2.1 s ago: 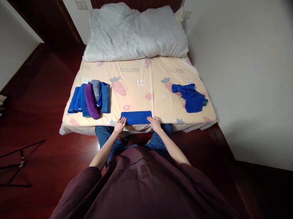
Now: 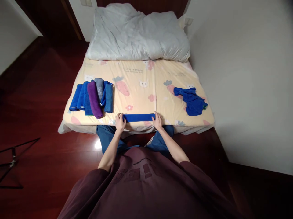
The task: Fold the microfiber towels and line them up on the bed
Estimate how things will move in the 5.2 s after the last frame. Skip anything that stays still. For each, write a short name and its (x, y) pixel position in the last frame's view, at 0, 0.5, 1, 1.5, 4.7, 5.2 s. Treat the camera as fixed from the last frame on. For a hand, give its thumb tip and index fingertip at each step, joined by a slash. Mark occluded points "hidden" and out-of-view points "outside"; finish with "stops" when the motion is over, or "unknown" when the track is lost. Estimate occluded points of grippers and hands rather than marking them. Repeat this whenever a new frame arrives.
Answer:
blue microfiber towel: (139, 117) (138, 116) (138, 117) (139, 119) (114, 91) (113, 98)
left hand: (125, 118)/(124, 113) (134, 121)/(132, 113) (131, 128)/(131, 123) (132, 115)/(133, 117) (115, 100)/(118, 95) unknown
right hand: (152, 117)/(154, 111) (140, 119)/(140, 113) (149, 117)/(145, 114) (148, 121)/(145, 115) unknown

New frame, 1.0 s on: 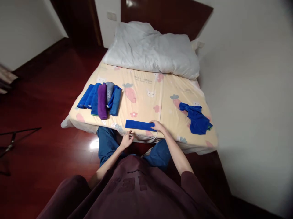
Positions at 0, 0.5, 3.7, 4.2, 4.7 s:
blue microfiber towel: (141, 125) (141, 127) (122, 96) (120, 103) (120, 103)
blue microfiber towel: (193, 113) (193, 113) (193, 113) (191, 109) (163, 115)
left hand: (133, 135)/(132, 129) (136, 122)/(136, 124) (122, 104)/(125, 100) unknown

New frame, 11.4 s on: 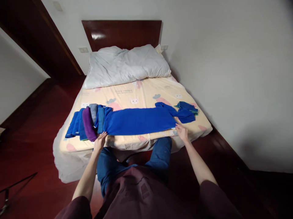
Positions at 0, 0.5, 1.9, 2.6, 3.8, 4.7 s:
left hand: (105, 137)/(108, 134) (118, 136)/(119, 134) (139, 134)/(141, 127) (116, 117)/(117, 116) (116, 112)/(115, 110) (125, 114)/(123, 109)
right hand: (177, 127)/(174, 127) (177, 132)/(175, 132) (170, 109)/(172, 107) (167, 112)/(169, 110) (178, 108)/(178, 108) (168, 109)/(168, 104)

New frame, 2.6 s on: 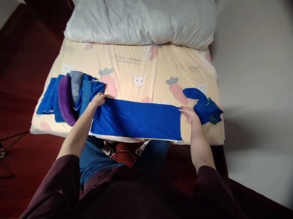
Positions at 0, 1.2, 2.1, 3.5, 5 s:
blue microfiber towel: (137, 120) (144, 113) (143, 111) (140, 112) (143, 112)
left hand: (106, 99)/(108, 97) (107, 91)/(107, 88) (119, 98)/(118, 89) (120, 105)/(118, 97) (120, 99)/(115, 92)
right hand: (177, 109)/(180, 107) (193, 106)/(194, 105) (179, 104)/(182, 97) (179, 102)/(182, 98) (167, 105)/(170, 99)

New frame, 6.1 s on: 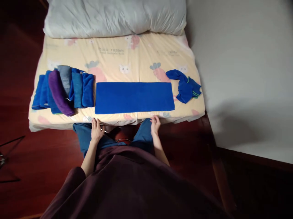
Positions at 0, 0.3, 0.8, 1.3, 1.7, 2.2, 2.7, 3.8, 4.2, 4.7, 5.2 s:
blue microfiber towel: (135, 97) (135, 97) (135, 97) (134, 96) (134, 97) (134, 97) (134, 97) (142, 66) (133, 67) (117, 85) (113, 105)
left hand: (105, 125)/(98, 118) (105, 126)/(98, 118) (105, 126)/(99, 119) (125, 90)/(128, 90) (134, 85)/(136, 83) (136, 81)/(136, 80) (134, 81)/(135, 78) (96, 18)/(89, 3) (59, 2)/outside (45, 56)/(46, 47) (64, 71)/(63, 65)
right hand: (155, 116)/(155, 114) (135, 116)/(136, 117) (136, 110)/(135, 111) (136, 110)/(135, 110) (136, 111)/(135, 111) (137, 113)/(135, 113) (137, 114)/(135, 115) (194, 53)/(196, 52) (204, 21)/(206, 18) (179, 71)/(183, 63) (155, 75)/(159, 70)

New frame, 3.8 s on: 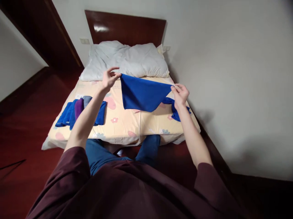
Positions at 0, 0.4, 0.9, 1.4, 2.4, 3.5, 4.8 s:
blue microfiber towel: (144, 93) (139, 93) (131, 100) (126, 115) (127, 117) (127, 119) (128, 120)
left hand: (122, 74)/(119, 69) (111, 71)/(109, 68) (102, 88)/(100, 85) (102, 96)/(100, 93) (114, 130)/(113, 128) (113, 135)/(112, 134) (117, 109)/(117, 108)
right hand: (171, 86)/(173, 85) (170, 74)/(171, 73) (163, 93)/(165, 90) (151, 97)/(154, 94) (139, 128)/(142, 128) (142, 132)/(143, 131) (139, 107)/(139, 107)

